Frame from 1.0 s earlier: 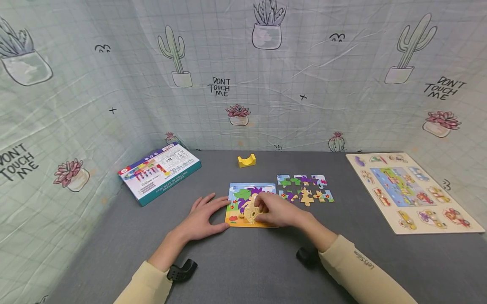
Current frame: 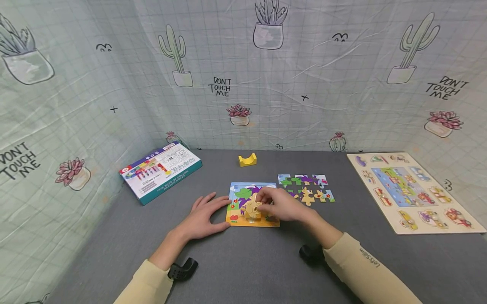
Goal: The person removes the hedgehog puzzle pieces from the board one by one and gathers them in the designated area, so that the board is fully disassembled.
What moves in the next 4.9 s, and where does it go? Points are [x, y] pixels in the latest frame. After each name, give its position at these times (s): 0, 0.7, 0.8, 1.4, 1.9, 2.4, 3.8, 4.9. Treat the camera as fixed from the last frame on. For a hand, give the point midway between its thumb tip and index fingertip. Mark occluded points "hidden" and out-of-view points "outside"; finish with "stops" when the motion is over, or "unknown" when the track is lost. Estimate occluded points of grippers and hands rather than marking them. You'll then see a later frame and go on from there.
tan hedgehog-body puzzle piece: [253, 210] [282, 205] [287, 204] [305, 206] [311, 212] [311, 214] stops
right hand: [256, 208] [285, 202] [290, 202] [309, 204] [312, 209] [312, 210] [312, 208] [272, 203]

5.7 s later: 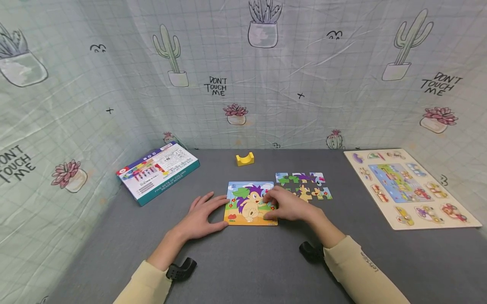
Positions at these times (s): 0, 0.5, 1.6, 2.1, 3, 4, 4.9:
green and orange corner puzzle piece: [266, 215] [266, 213] [277, 205] [299, 201] [325, 206] [330, 213] [330, 212]
right hand: [262, 211] [264, 210] [276, 197] [297, 193] [323, 198] [329, 207] unknown

